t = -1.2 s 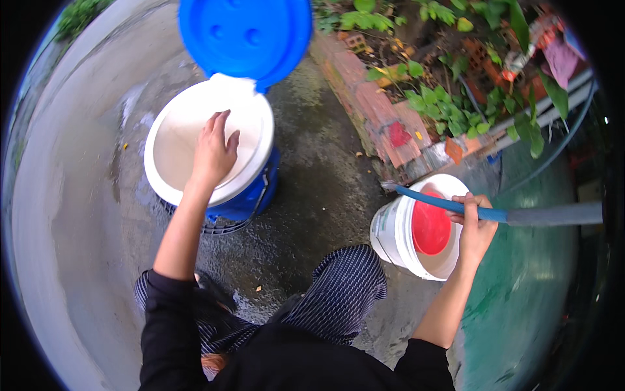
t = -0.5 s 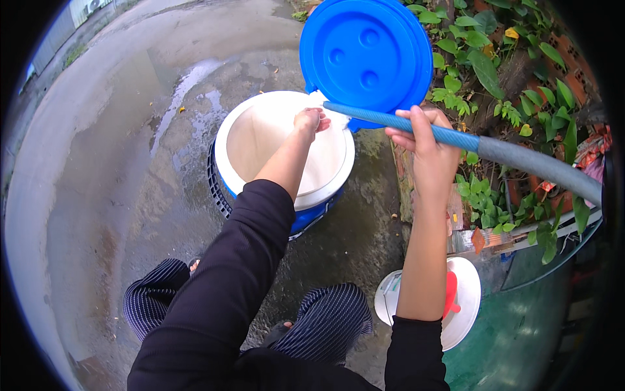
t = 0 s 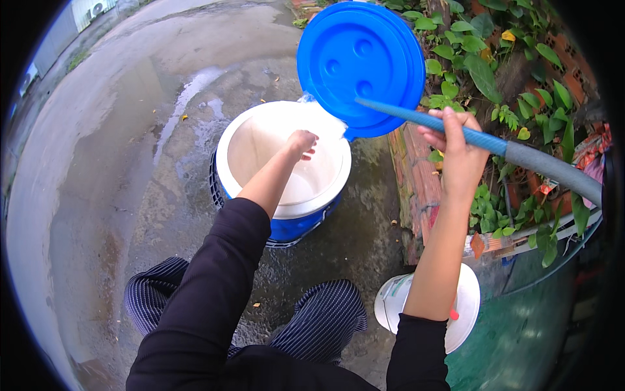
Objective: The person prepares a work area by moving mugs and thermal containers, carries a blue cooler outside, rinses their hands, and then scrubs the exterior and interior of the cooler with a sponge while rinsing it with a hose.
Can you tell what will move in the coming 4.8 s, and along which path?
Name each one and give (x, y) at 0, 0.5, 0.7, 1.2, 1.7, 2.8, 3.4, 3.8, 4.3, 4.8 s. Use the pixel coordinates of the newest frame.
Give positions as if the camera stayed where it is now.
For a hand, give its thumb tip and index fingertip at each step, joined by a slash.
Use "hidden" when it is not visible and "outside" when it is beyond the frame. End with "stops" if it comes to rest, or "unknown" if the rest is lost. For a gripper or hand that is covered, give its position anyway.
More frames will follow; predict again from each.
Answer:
blue and grey hose: (461, 132) (500, 34) (511, 35) (523, 132) (410, 177) (411, 146) (323, 140) (333, 107) (403, 116) (420, 124)
left hand: (311, 139)/(318, 138) (301, 146)/(305, 148) (293, 149)/(297, 150) (293, 168)/(294, 170) (285, 148)/(290, 152) (244, 148)/(246, 130) (228, 136)/(231, 129) stops
right hand: (450, 108)/(440, 116) (485, 12)/(477, 16) (503, 12)/(493, 16) (521, 110)/(507, 116) (401, 147)/(388, 162) (391, 135)/(389, 147) (305, 124)/(302, 137) (321, 90)/(318, 102) (392, 98)/(389, 109) (405, 105)/(401, 116)

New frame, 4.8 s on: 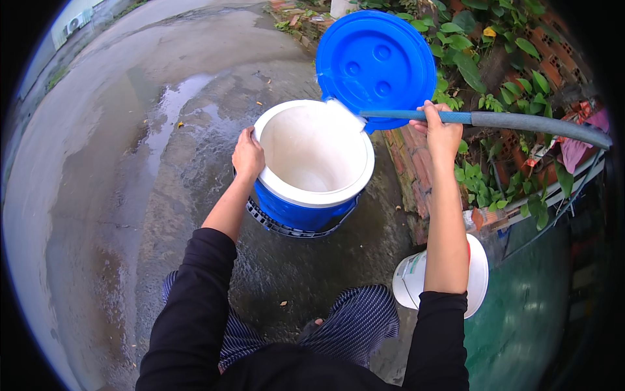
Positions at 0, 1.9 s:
blue and grey hose: (439, 116) (458, 171)
left hand: (252, 136)/(251, 129) (357, 197)/(341, 186)
right hand: (427, 102)/(423, 110) (448, 160)/(443, 168)

